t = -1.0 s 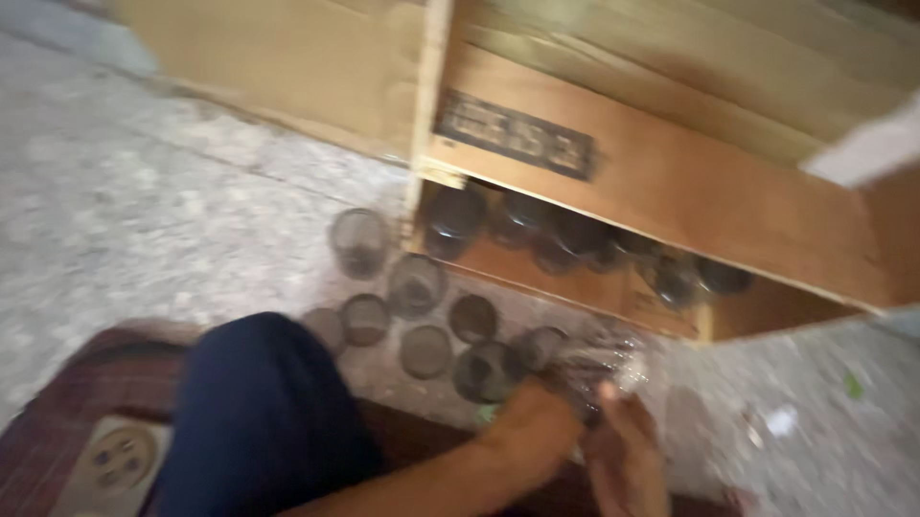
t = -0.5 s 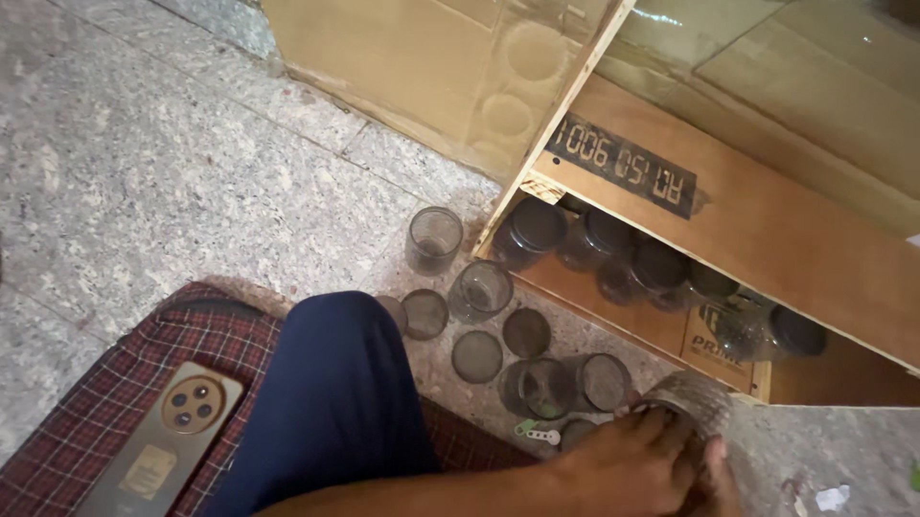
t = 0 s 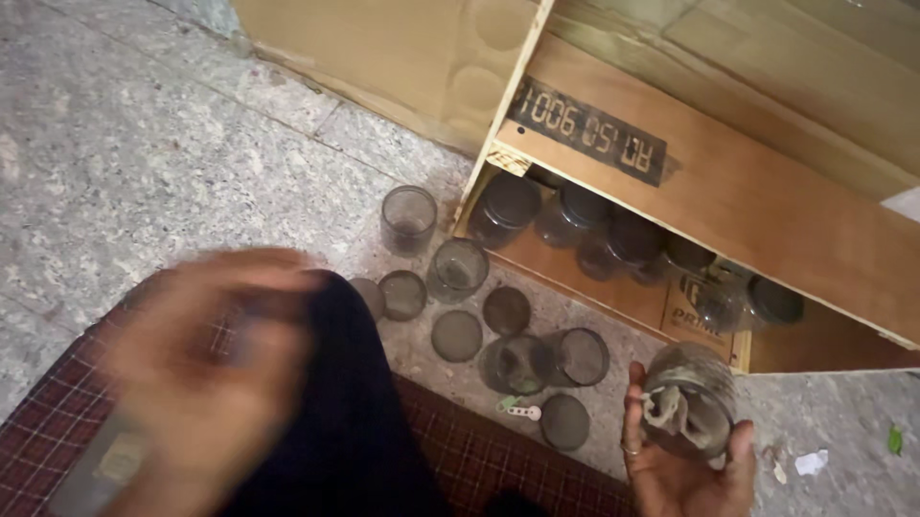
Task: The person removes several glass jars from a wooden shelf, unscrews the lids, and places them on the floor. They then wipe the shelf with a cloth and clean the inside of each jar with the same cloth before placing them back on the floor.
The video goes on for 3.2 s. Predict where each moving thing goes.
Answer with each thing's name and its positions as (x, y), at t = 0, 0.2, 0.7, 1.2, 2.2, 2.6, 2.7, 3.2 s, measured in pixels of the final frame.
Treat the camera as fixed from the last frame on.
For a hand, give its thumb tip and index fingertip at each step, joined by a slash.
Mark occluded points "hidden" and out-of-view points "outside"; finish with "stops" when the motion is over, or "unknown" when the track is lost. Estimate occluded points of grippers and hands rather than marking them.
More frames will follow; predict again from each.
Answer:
ribbed glass jar: (689, 398) (675, 395) (674, 397) (676, 397) (671, 401) (668, 400) (670, 401) (652, 392)
smartphone with round camera: (126, 448) (126, 448) (141, 437) (87, 430) (61, 428) (101, 420) (130, 407) hidden
beige cleaning cloth: (678, 415) (668, 411) (664, 413) (667, 415) (663, 418) (659, 416) (659, 417) (643, 407)
left hand: (285, 321)/(284, 297) (177, 391)/(112, 324) (165, 462)/(143, 389) (50, 425)/(77, 404) (18, 437)/(51, 431) (89, 438)/(81, 400) (144, 442)/(117, 386) (468, 497)/(505, 437)
right hand: (756, 428)/(681, 367) (743, 420)/(667, 363) (737, 423)/(671, 365) (737, 425)/(668, 366) (731, 428)/(664, 367) (726, 426)/(660, 367) (731, 428)/(666, 373) (714, 417)/(643, 377)

